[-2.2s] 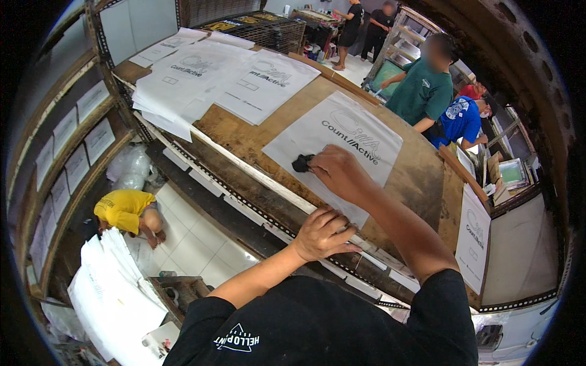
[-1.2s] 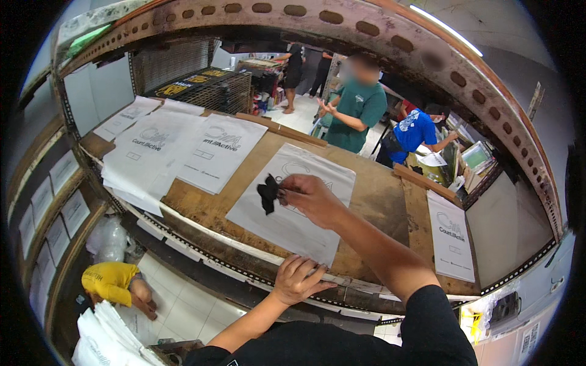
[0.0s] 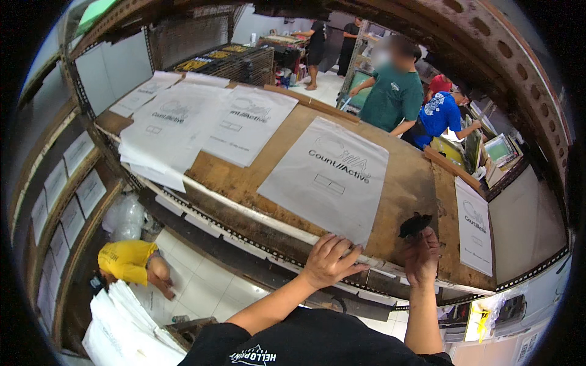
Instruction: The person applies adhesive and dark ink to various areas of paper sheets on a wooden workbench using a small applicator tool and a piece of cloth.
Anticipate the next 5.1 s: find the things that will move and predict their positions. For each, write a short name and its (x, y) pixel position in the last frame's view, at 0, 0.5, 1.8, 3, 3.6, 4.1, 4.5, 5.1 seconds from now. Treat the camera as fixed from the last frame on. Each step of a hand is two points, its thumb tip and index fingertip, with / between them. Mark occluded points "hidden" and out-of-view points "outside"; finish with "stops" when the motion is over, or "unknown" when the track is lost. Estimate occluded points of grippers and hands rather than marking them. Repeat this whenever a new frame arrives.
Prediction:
small black cloth: (415, 225) (421, 225) (408, 222) (405, 217) (412, 218) (411, 224) (409, 224) (407, 222)
right hand: (421, 234)/(420, 230) (426, 238)/(427, 226) (417, 240)/(416, 223) (415, 227)/(412, 215) (422, 226)/(418, 218) (422, 234)/(421, 224) (422, 232)/(417, 221) (420, 233)/(416, 221)

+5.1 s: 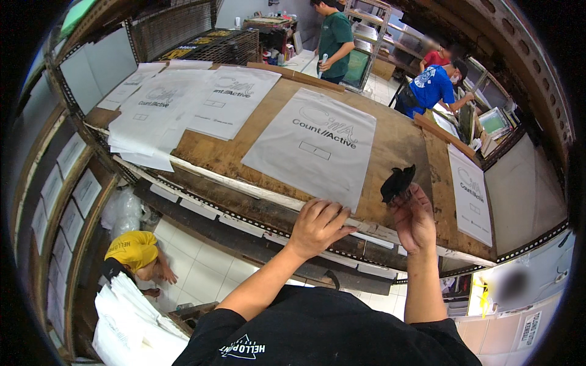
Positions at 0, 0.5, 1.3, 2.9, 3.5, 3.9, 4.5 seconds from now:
right hand: (411, 195)/(406, 183) (412, 196)/(408, 185) (405, 193)/(403, 186) (398, 195)/(394, 189) stops

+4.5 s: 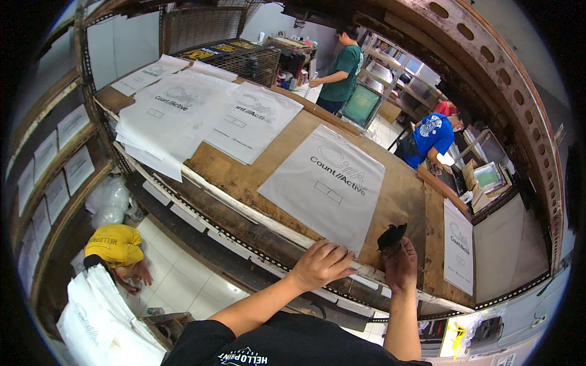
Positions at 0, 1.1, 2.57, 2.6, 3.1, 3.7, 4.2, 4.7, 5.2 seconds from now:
small black cloth: (391, 237) (391, 237) (401, 229) (401, 228) (379, 233) (354, 233) (332, 221) (261, 172) (306, 181)
right hand: (401, 243)/(397, 237) (400, 242)/(398, 239) (412, 235)/(409, 232) (411, 235)/(408, 233) (389, 241)/(388, 237) (363, 244)/(366, 237) (342, 230)/(337, 224) (272, 175)/(267, 171) (322, 191)/(319, 185)

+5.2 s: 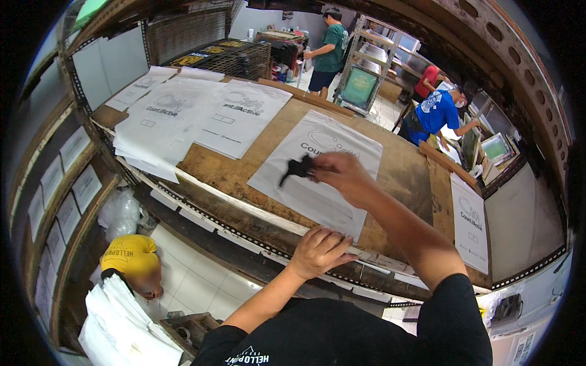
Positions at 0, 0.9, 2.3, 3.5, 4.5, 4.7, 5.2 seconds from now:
small black cloth: (298, 168) (374, 212) (358, 218) (311, 197) (257, 177) (256, 178) (237, 167)
right hand: (315, 176)/(311, 171) (388, 215)/(379, 212) (374, 226)/(370, 217) (320, 197)/(314, 194) (261, 184)/(257, 170) (264, 176)/(260, 172) (252, 167)/(248, 159)

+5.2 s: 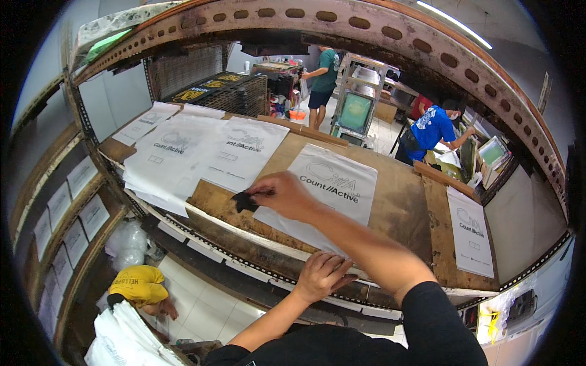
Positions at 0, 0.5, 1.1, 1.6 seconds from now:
small black cloth: (244, 201) (378, 217) (354, 242) (342, 236)
right hand: (258, 200)/(253, 193) (387, 223)/(382, 214) (363, 247)/(359, 242) (351, 249)/(345, 244)

